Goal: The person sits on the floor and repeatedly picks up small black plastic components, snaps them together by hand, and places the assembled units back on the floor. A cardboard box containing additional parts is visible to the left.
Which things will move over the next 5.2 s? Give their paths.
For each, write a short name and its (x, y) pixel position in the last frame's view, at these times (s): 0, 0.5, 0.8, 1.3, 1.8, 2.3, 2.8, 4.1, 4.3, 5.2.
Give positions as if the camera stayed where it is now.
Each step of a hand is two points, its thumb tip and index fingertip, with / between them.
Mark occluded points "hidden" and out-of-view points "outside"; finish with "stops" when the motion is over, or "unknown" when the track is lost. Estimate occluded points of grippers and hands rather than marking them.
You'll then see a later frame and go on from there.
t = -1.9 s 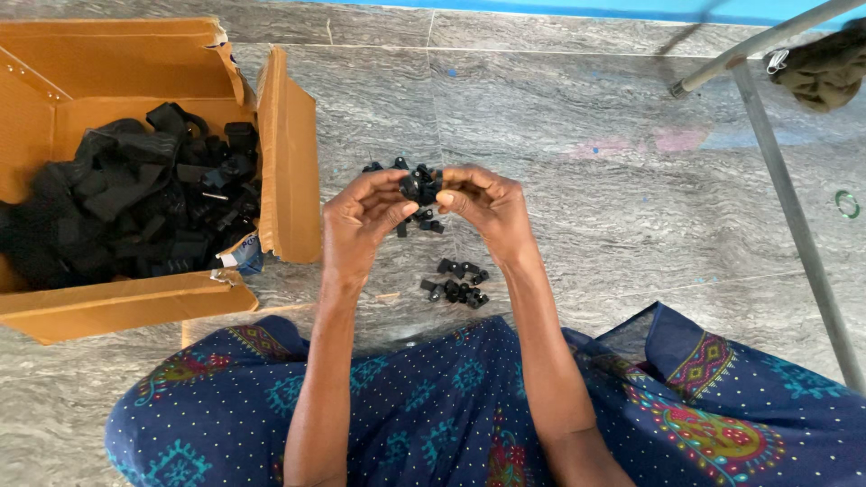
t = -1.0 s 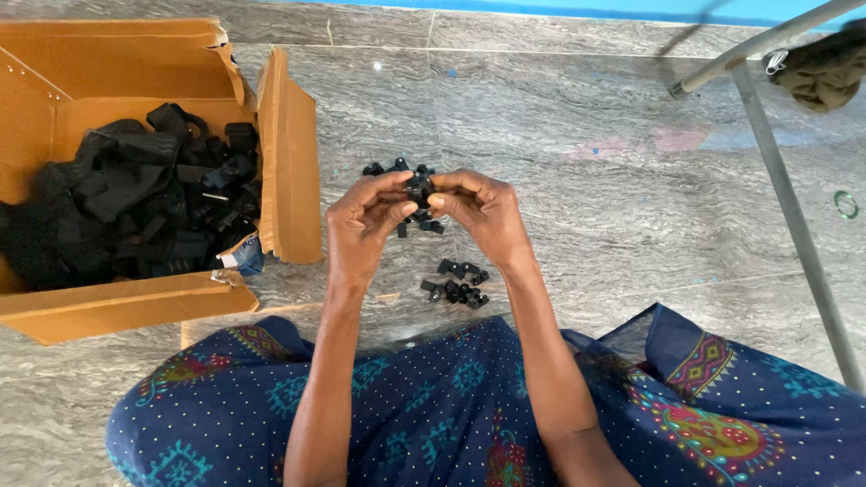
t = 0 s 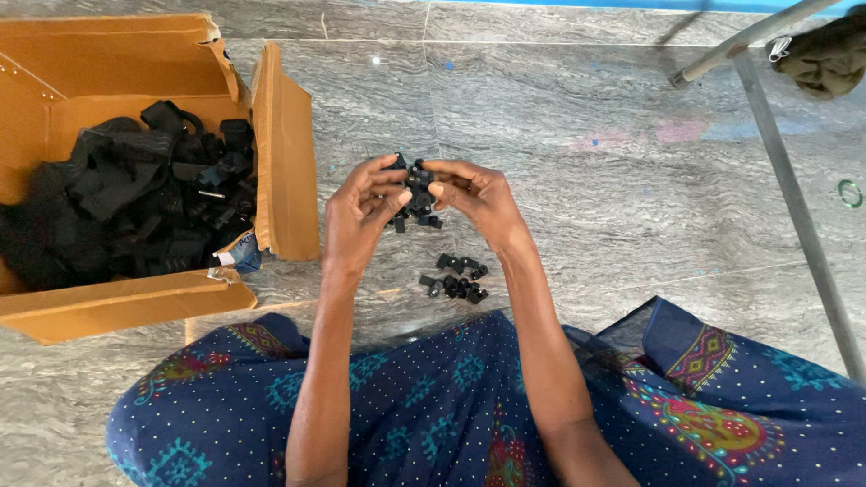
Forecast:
black plastic swivel component: (414, 183) (507, 197) (506, 205) stops
black plastic swivel component: (422, 195) (513, 186) (520, 190) (516, 196) (511, 203) stops
black plastic swivel component: hidden hidden hidden hidden (348, 228) (348, 228) (358, 227) (370, 217) (372, 224) (390, 184)
left hand: (408, 197)/(392, 161) (395, 194)/(383, 165) (403, 198)/(392, 171) (385, 202)/(377, 180) (345, 202)/(350, 185) (345, 238)/(334, 212) (364, 232)/(356, 222) (370, 216)/(376, 203) (373, 224)/(380, 209) (407, 189)/(401, 162)
right hand: (433, 189)/(428, 165) (509, 192)/(513, 182) (519, 195)/(524, 186) (518, 200)/(517, 193) (526, 191)/(523, 178) (412, 202)/(405, 199) (395, 233)/(390, 222) (388, 234)/(384, 216) (378, 231)/(372, 214) (441, 182)/(430, 173)

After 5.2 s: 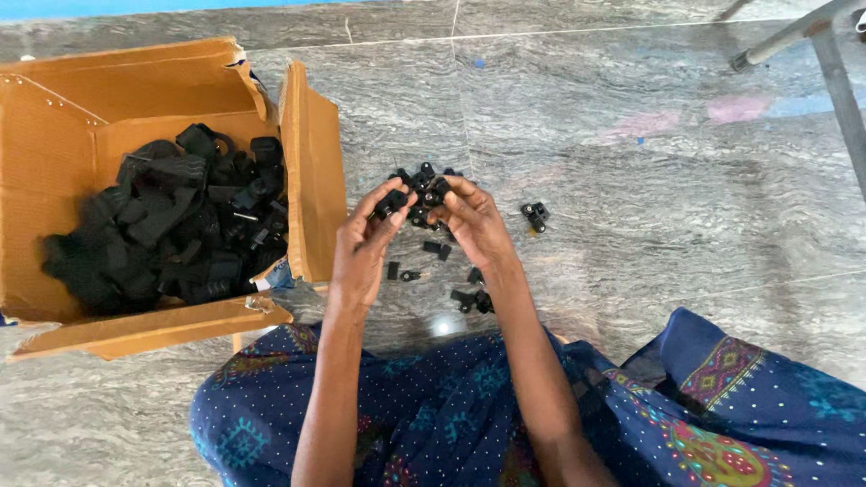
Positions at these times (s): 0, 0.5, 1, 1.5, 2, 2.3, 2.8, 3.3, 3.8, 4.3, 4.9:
black plastic swivel component: (391, 203) (416, 201) (401, 209) (389, 198) (409, 210) stops
black plastic swivel component: (436, 192) (450, 194) (449, 195) (455, 210) (446, 215) (446, 202) (439, 218) (439, 221) (445, 222) (438, 222) (431, 218)
left hand: (403, 214)/(398, 183) (428, 216)/(417, 186) (420, 227)/(404, 200) (397, 218)/(400, 192) (417, 234)/(407, 207) (411, 236)/(394, 203) (409, 241)/(395, 213) (417, 243)/(403, 214) (413, 245)/(400, 219) (413, 247)/(401, 219) (413, 237)/(403, 212)
right hand: (449, 194)/(437, 184) (456, 204)/(449, 183) (451, 207)/(445, 183) (459, 224)/(455, 195) (457, 215)/(448, 199) (454, 219)/(468, 189) (447, 231)/(459, 196) (444, 238)/(444, 191) (450, 234)/(447, 200) (444, 236)/(441, 202) (440, 230)/(437, 197)

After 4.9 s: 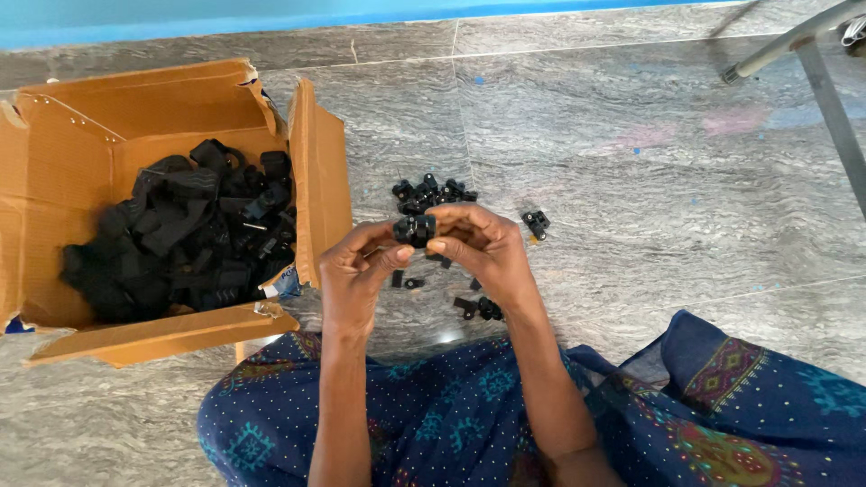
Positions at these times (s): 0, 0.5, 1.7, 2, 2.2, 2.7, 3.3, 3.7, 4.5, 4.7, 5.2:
black plastic swivel component: (406, 230) (424, 207) (427, 221) (417, 223) (415, 221) (398, 206) (401, 213) stops
black plastic swivel component: (425, 229) (437, 195) (415, 188) (399, 197) (390, 199) (409, 209) (383, 239) stops
black plastic swivel component: (414, 283) (414, 283) (414, 283) (414, 283) (414, 283) (414, 283) (415, 287) (428, 246) (428, 217) (421, 222) (419, 230)
left hand: (409, 250)/(400, 228) (418, 222)/(417, 204) (423, 239)/(417, 216) (414, 238)/(408, 215) (411, 238)/(405, 217) (396, 223)/(390, 207) (398, 228)/(392, 212) stops
right hand: (435, 244)/(431, 213) (466, 219)/(467, 191) (460, 227)/(457, 199) (447, 236)/(444, 208) (438, 236)/(437, 207) (447, 233)/(447, 214) (416, 296)/(418, 281) (424, 258)/(429, 244) (437, 229)/(434, 202) (435, 235)/(431, 212) (429, 243)/(420, 222)

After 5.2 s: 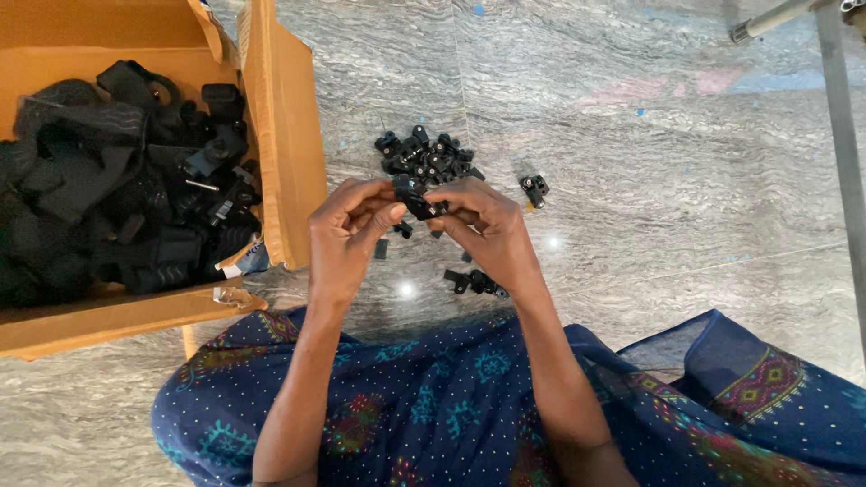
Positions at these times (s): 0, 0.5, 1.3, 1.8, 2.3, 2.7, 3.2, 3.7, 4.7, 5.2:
black plastic swivel component: (403, 229) (403, 229) (403, 229) (403, 229) (403, 229) (403, 229) (397, 230) (409, 249) stops
black plastic swivel component: (430, 208) (442, 203) (439, 207) (451, 201) (440, 259) hidden hidden hidden hidden hidden
left hand: (401, 209)/(393, 184) (399, 210)/(392, 185) (408, 218)/(407, 187) (398, 213)/(392, 184) (390, 202)/(382, 176) (394, 201)/(385, 176) (389, 198)/(381, 173) (391, 200)/(385, 175) (394, 203)/(388, 178) (412, 222)/(408, 194)
right hand: (435, 221)/(427, 196) (434, 220)/(440, 174) (429, 226)/(433, 180) (441, 218)/(446, 169) (440, 273)/(436, 259) (420, 232)/(423, 216) (417, 230)/(409, 222) (393, 202)/(392, 196) (451, 190)/(436, 181) (454, 209)/(448, 186)

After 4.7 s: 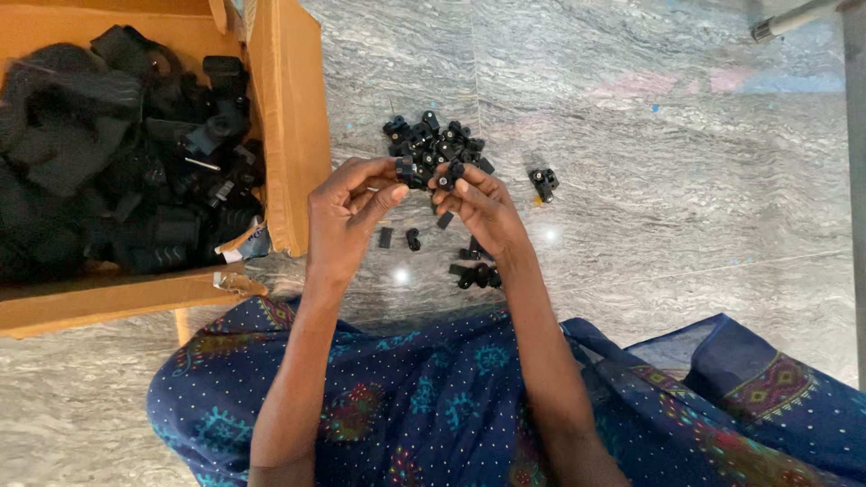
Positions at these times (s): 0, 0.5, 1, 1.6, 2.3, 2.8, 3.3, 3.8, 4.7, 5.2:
black plastic swivel component: (410, 172) (434, 190) (432, 190) (433, 190) (431, 206) (438, 210) (427, 195) (442, 200) (365, 208) (367, 207)
black plastic swivel component: (449, 176) (464, 187) (467, 195) (474, 186) (463, 211) (457, 213) (474, 192) (460, 198) (462, 176) (471, 167)
left hand: (403, 193)/(397, 167) (422, 213)/(419, 183) (421, 214)/(418, 189) (423, 214)/(417, 184) (420, 221)/(420, 189) (430, 225)/(430, 190) (419, 214)/(415, 181) (432, 218)/(428, 186) (363, 209)/(359, 204) (397, 225)/(379, 215)
right hand: (459, 181)/(443, 171) (463, 200)/(458, 177) (488, 200)/(476, 182) (468, 202)/(491, 165) (469, 222)/(474, 197) (453, 228)/(461, 203) (470, 211)/(474, 176) (457, 216)/(461, 187) (465, 189)/(469, 168) (472, 182)/(478, 156)

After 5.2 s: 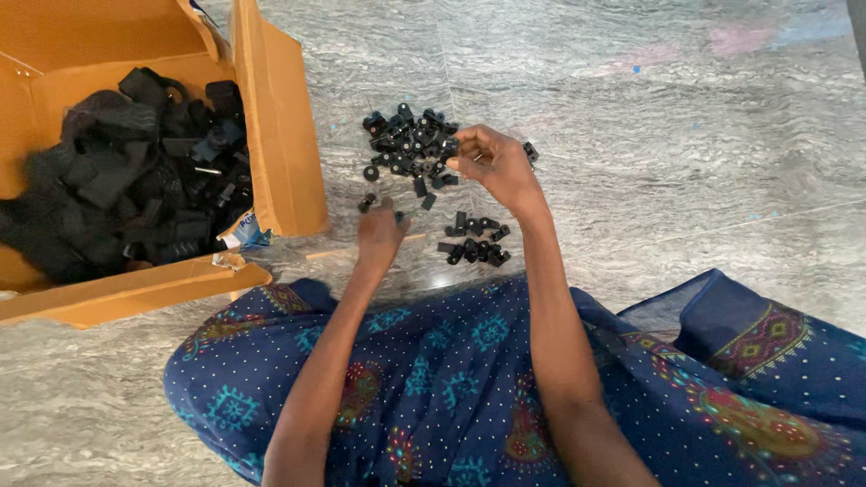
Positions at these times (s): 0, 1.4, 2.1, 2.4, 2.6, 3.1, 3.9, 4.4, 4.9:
black plastic swivel component: (399, 218) (434, 190) (431, 223) (433, 220) (427, 225) (418, 216) (418, 210) hidden hidden
black plastic swivel component: (449, 149) (455, 168) (442, 190) (432, 201) (437, 197) (437, 187) (434, 202) hidden hidden
left hand: (409, 220)/(391, 211) (413, 200)/(410, 164) (403, 215)/(407, 162) (414, 219)/(412, 161) (417, 218)/(406, 172) (417, 217)/(407, 177) (437, 224)/(425, 205) (423, 235)/(419, 223) (364, 177)/(362, 170)
right hand: (451, 163)/(456, 139) (454, 186)/(449, 159) (452, 201)/(444, 174) (440, 211)/(433, 183) (448, 209)/(438, 181) (448, 201)/(439, 175) (438, 217)/(436, 205) (463, 206)/(460, 199) (413, 168)/(408, 142)

